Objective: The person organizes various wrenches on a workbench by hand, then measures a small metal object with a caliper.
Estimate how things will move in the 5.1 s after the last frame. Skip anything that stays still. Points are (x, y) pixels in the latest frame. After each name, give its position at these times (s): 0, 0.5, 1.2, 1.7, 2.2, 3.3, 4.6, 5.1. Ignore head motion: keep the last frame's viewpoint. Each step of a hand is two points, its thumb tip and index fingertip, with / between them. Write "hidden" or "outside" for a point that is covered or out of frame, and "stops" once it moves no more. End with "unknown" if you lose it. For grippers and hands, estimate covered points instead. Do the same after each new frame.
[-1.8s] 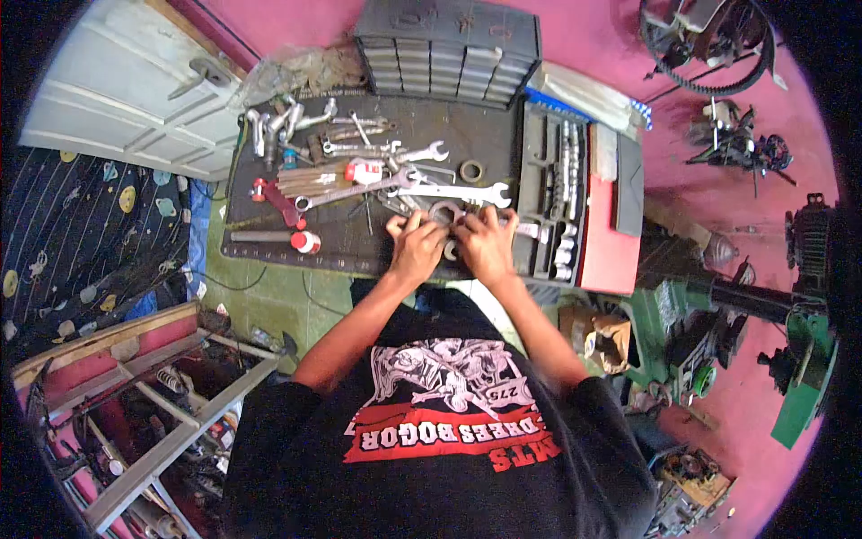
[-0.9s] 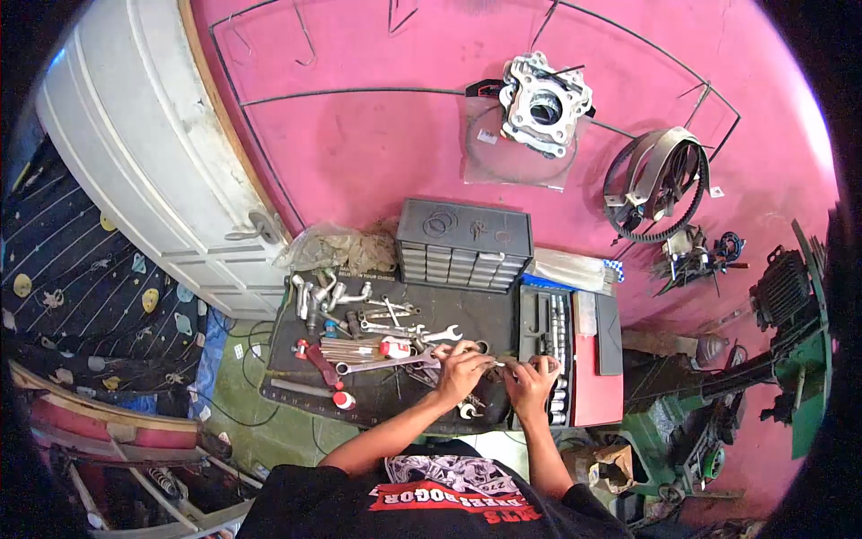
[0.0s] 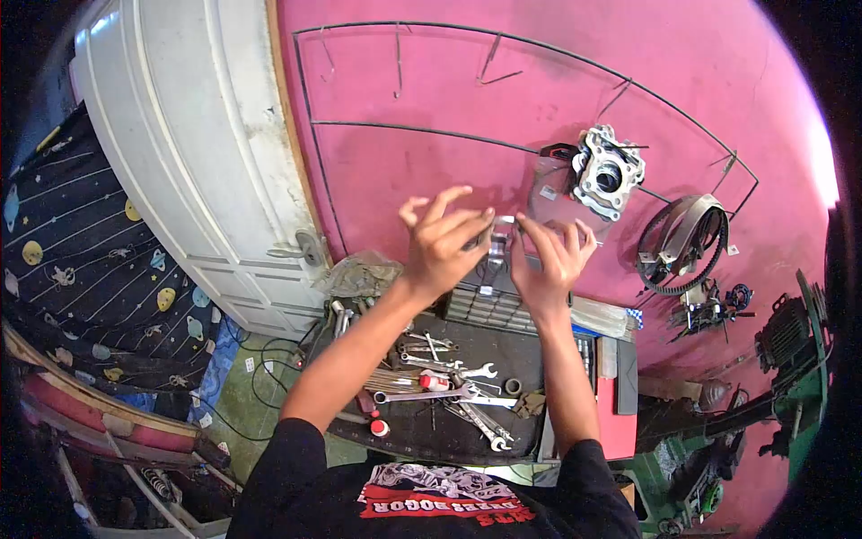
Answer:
flat dark ring spanner: (493, 259) (481, 168) (496, 130) (470, 133) (476, 136) hidden hidden hidden
slim gray combination wrench: hidden (483, 414) (483, 414) (483, 414) (483, 414) (483, 414) (488, 415) (496, 395)
left hand: (486, 233)/(491, 215) (482, 125)/(487, 107) (495, 80)/(496, 71) (467, 83)/(467, 78) (472, 86)/(472, 83) (465, 319)/(469, 312) (477, 424)/(484, 420) (486, 402)/(487, 402)
right hand: (520, 238)/(522, 216) (514, 128)/(512, 106) (522, 82)/(522, 72) (492, 90)/(493, 82) (496, 91)/(498, 86) (479, 321)/(476, 315) (493, 435)/(493, 424) (506, 405)/(499, 400)

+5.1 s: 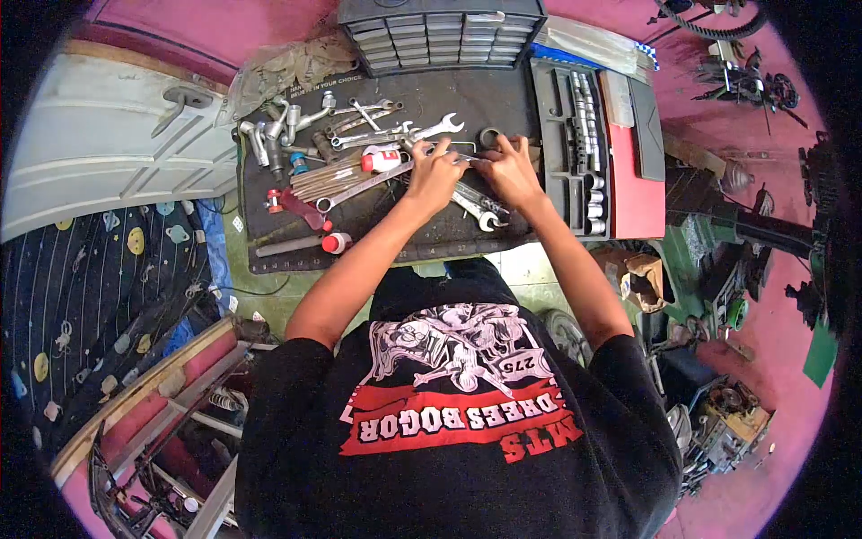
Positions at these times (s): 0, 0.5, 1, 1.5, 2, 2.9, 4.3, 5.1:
large shiny combination wrench: (469, 164) (468, 171) (425, 189) (447, 197) (435, 198) (443, 196) (523, 180) (538, 173)
small brown rag: (531, 156) (523, 168) (515, 179) (508, 191) (510, 206) (466, 200) (540, 189) (556, 183)
left hand: (458, 168)/(461, 167) (458, 189)/(460, 175) (420, 208)/(419, 197) (451, 202)/(453, 193) (493, 196)/(497, 190) (445, 206)/(455, 194) (516, 198)/(522, 183) (541, 179)/(542, 168)
right hand: (487, 168)/(477, 161) (492, 183)/(482, 174) (452, 201)/(442, 191) (498, 188)/(497, 178) (509, 203)/(505, 190) (480, 199)/(467, 189) (547, 200)/(543, 181) (559, 174)/(561, 168)

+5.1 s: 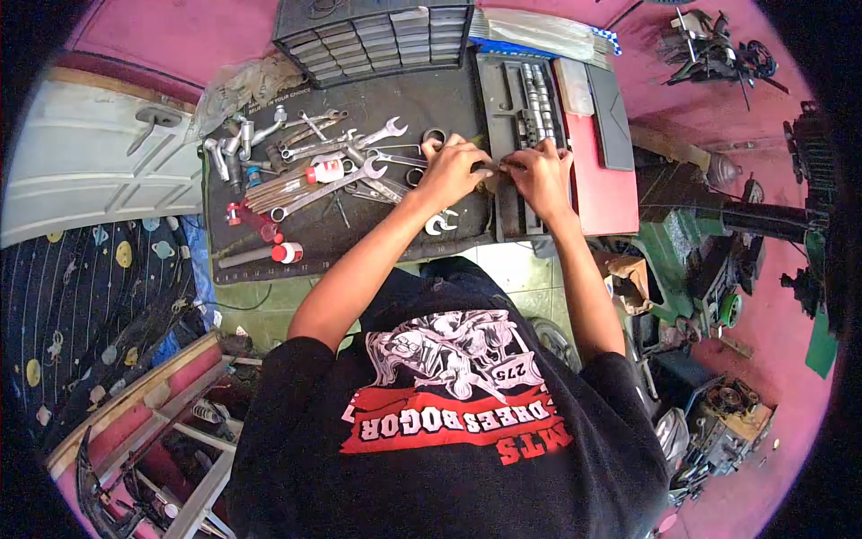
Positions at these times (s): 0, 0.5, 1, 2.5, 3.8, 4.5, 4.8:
small brown rag: (493, 175) (441, 120) (422, 141) (425, 108) (430, 105) (431, 104) (451, 118)
left hand: (488, 176)/(488, 164) (429, 132)/(431, 124) (411, 142)/(412, 132) (415, 126)/(416, 120) (417, 111)/(421, 100) (419, 112)/(425, 102) (435, 121)/(440, 111)
right hand: (506, 169)/(508, 162) (463, 134)/(458, 122) (430, 140)/(438, 127) (446, 128)/(440, 116) (437, 112)/(438, 101) (441, 114)/(440, 107) (457, 129)/(453, 112)

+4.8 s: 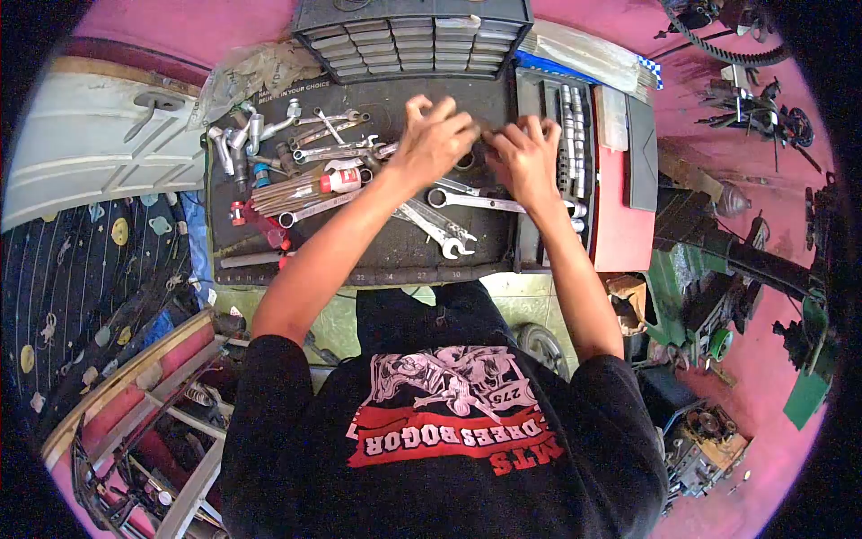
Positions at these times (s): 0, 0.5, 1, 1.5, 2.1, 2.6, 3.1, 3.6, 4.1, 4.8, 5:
small brown rag: (486, 143) (486, 202) (463, 205) (454, 199) (445, 201) (439, 203) (441, 206) (472, 205) (456, 203) (465, 202) (490, 204)
left hand: (469, 144)/(476, 133) (474, 217)/(480, 208) (450, 215)/(455, 206) (426, 212)/(433, 203) (423, 209)/(429, 202) (423, 209)/(427, 204) (419, 210)/(427, 205) (425, 205)/(431, 201) (435, 207)/(442, 203) (443, 208)/(446, 202) (442, 210)/(446, 204)
right hand: (491, 155)/(489, 137) (499, 215)/(495, 207) (479, 212)/(469, 201) (471, 213)/(460, 196) (466, 210)/(448, 197) (462, 218)/(445, 204) (463, 218)/(444, 206) (489, 216)/(470, 199) (470, 213)/(458, 197) (485, 211)/(468, 198) (507, 217)/(489, 204)

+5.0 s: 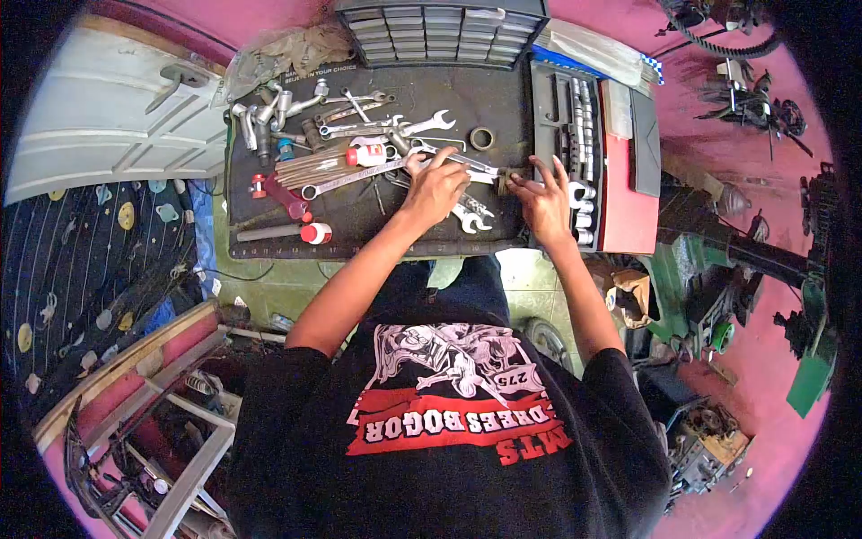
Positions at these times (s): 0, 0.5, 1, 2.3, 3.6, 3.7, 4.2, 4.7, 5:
small brown rag: (508, 182) (506, 181) (505, 182) (552, 189) (523, 184) (524, 184) (513, 184) (523, 186) (563, 196)
right hand: (523, 194)/(507, 182) (523, 192)/(507, 181) (524, 194)/(508, 179) (564, 208)/(550, 188) (536, 202)/(524, 184) (534, 201)/(523, 184) (526, 202)/(513, 186) (533, 205)/(525, 188) (569, 219)/(564, 197)

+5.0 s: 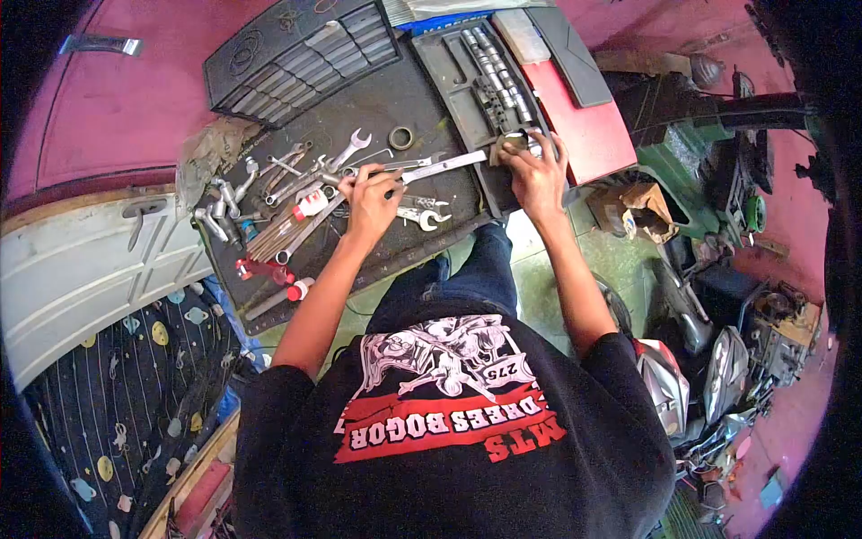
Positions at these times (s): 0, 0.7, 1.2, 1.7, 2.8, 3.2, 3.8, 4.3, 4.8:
small brown rag: (502, 151) (483, 159) (477, 159) (447, 167) (516, 155) (521, 153) (515, 156) (523, 152) (525, 150)
right hand: (521, 170)/(503, 152) (502, 179)/(486, 162) (498, 178)/(480, 159) (470, 184)/(450, 167) (533, 171)/(514, 156) (536, 171)/(522, 155) (538, 171)/(522, 156) (540, 169)/(524, 153) (540, 162)/(528, 150)

